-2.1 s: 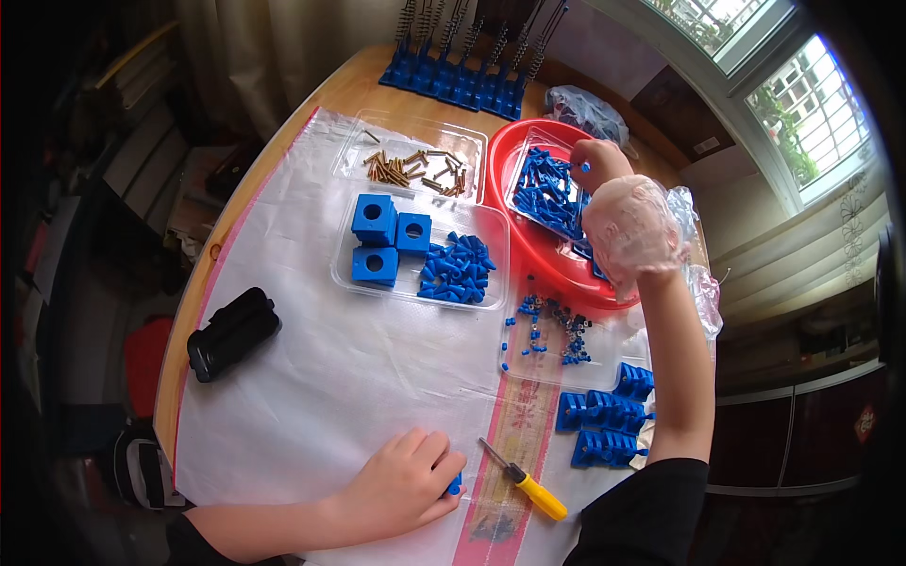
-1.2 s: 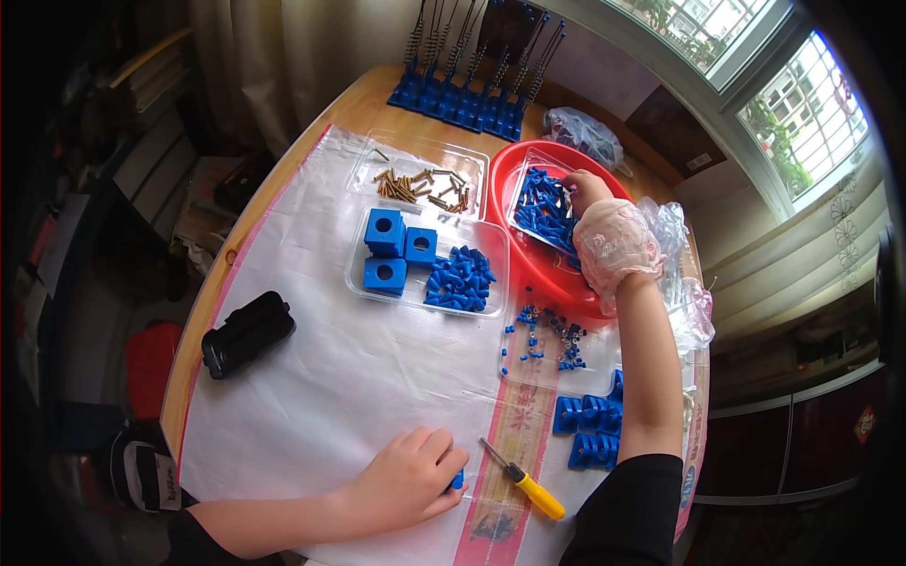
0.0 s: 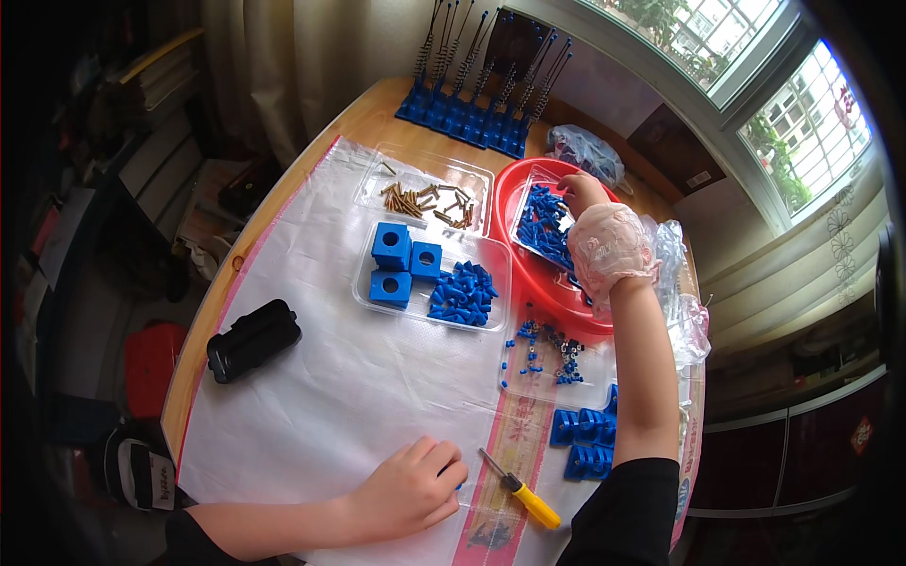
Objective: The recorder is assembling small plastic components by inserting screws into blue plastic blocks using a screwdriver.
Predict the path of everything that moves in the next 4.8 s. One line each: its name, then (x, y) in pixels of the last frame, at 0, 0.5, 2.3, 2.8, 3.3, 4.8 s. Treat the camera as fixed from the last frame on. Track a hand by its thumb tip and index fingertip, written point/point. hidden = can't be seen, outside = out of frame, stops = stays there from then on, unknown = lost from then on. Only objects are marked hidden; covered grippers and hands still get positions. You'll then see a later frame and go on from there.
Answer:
right hand: (565, 200)/(556, 189) (563, 200)/(558, 190) (540, 193)/(535, 180) (545, 202)/(538, 190) (551, 198)/(547, 185) (495, 285)/(484, 279)

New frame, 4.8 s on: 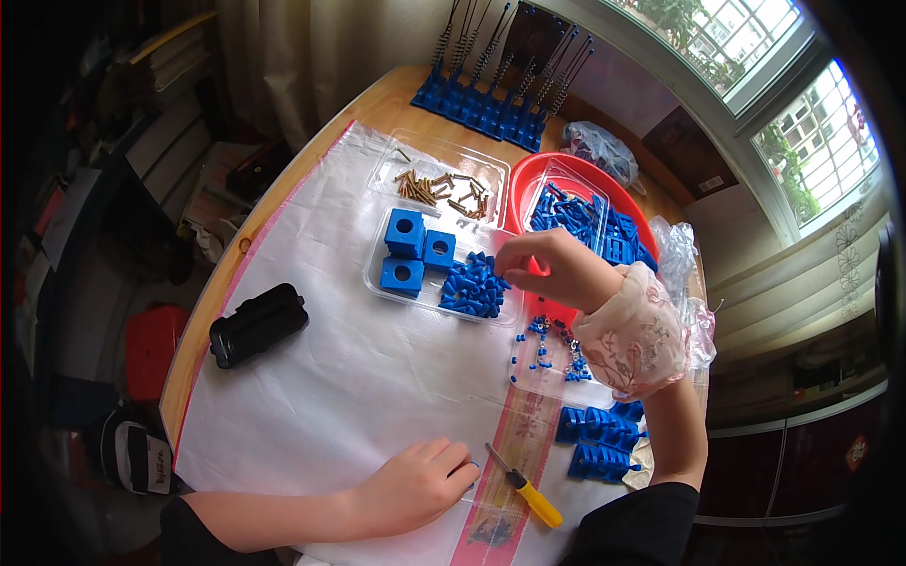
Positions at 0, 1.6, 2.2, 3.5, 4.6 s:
right hand: (506, 278)/(495, 271) (586, 203)/(584, 195) (577, 218)/(573, 204) (592, 205)/(582, 200) (520, 262)/(507, 259)

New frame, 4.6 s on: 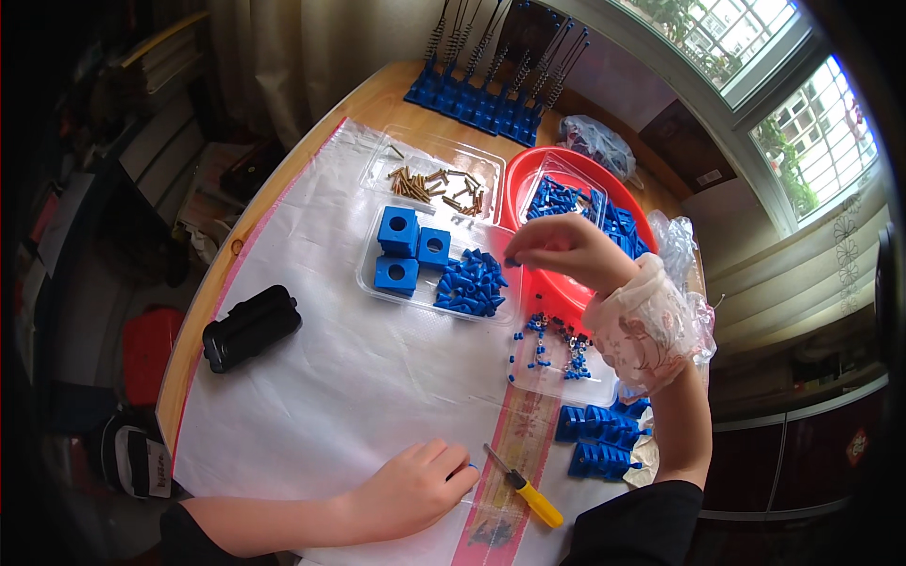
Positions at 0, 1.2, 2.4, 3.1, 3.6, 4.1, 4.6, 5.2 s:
right hand: (521, 259)/(507, 256) (550, 222)/(538, 194) (580, 197)/(575, 185) (576, 183)/(568, 172) (574, 178)/(563, 168) (568, 204)/(561, 185) (581, 197)/(577, 187) (592, 204)/(576, 198)

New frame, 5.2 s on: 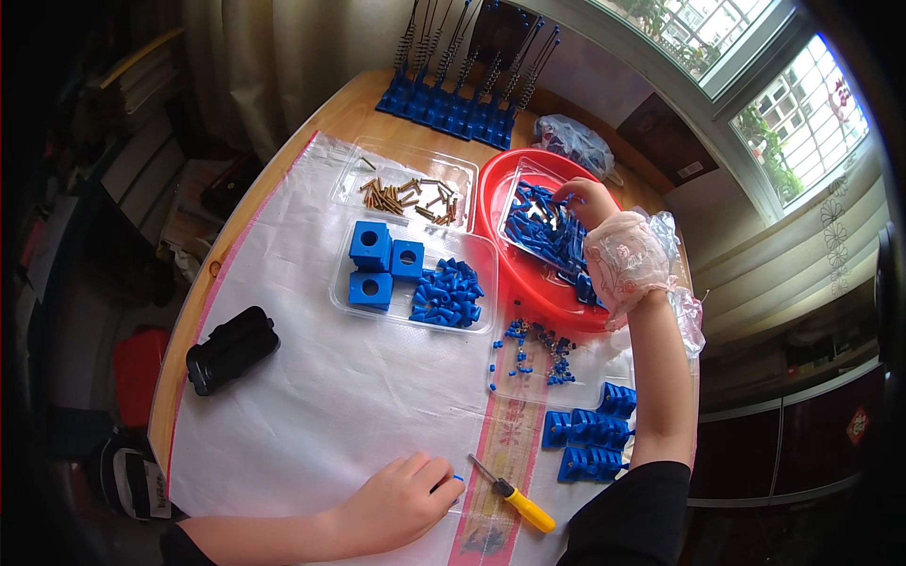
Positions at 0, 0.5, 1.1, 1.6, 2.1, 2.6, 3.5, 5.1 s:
right hand: (569, 205)/(553, 199) (576, 214)/(558, 215) (573, 211)/(557, 206) (556, 214)/(530, 209) (554, 207)/(534, 202) (562, 212)/(540, 206) (564, 204)/(556, 189) (537, 234)/(535, 221)

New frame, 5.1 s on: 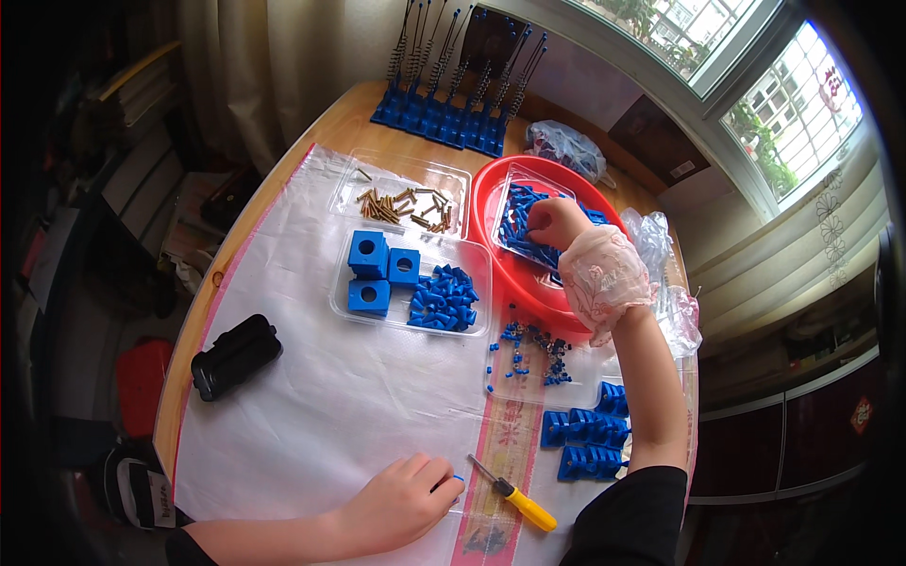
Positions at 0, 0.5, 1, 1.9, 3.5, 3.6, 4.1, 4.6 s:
blue plastic block with square base: (457, 478) (457, 478) (456, 478) (456, 477) hidden (456, 477) (456, 488) (455, 498)
right hand: (531, 238)/(529, 226) (560, 199)/(551, 189) (530, 256)/(522, 237) (521, 236)/(510, 212) (533, 264)/(524, 246) (532, 264)/(524, 246) (538, 240)/(535, 230) (564, 254)/(556, 245)

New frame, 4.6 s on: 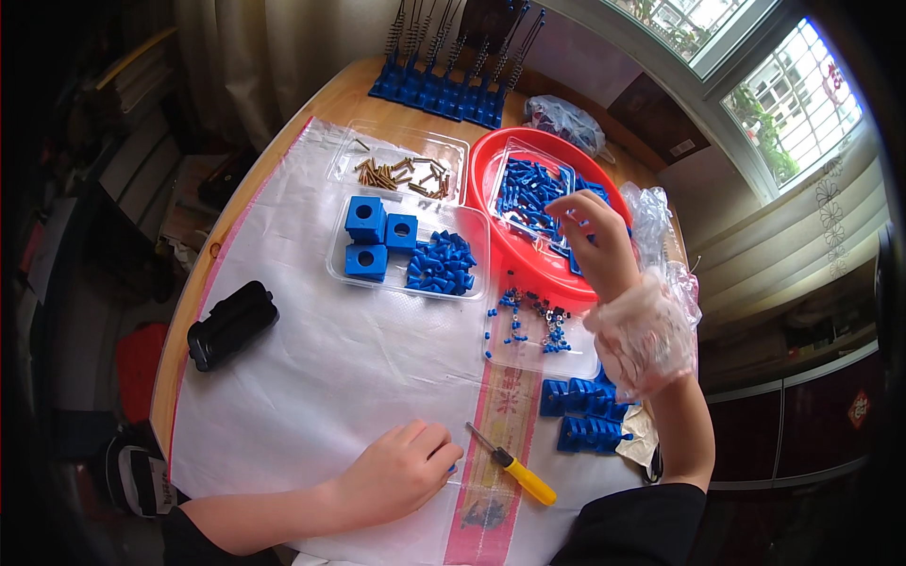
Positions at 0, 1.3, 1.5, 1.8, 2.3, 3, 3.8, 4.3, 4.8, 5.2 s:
yellow-handled screwdriver: (511, 466) (512, 451) (500, 453) (492, 457) (495, 457) (495, 467) stops
blue plastic block with square base: (452, 468) (435, 444) (426, 438) (424, 432) (426, 435) (434, 426) stops
left hand: (448, 474)/(449, 460) (444, 459)/(441, 426) (440, 455)/(433, 419) (433, 454)/(432, 409) (416, 448)/(426, 404) (419, 435)/(443, 422) stops
right hand: (559, 220)/(550, 211) (498, 495)/(484, 481) (492, 497)/(478, 485) (498, 480)/(501, 462) (506, 478)/(513, 463) (505, 484)/(509, 464) (506, 488)/(509, 464) (508, 486)/(510, 462) (505, 480)/(508, 457) (501, 483)/(502, 464)

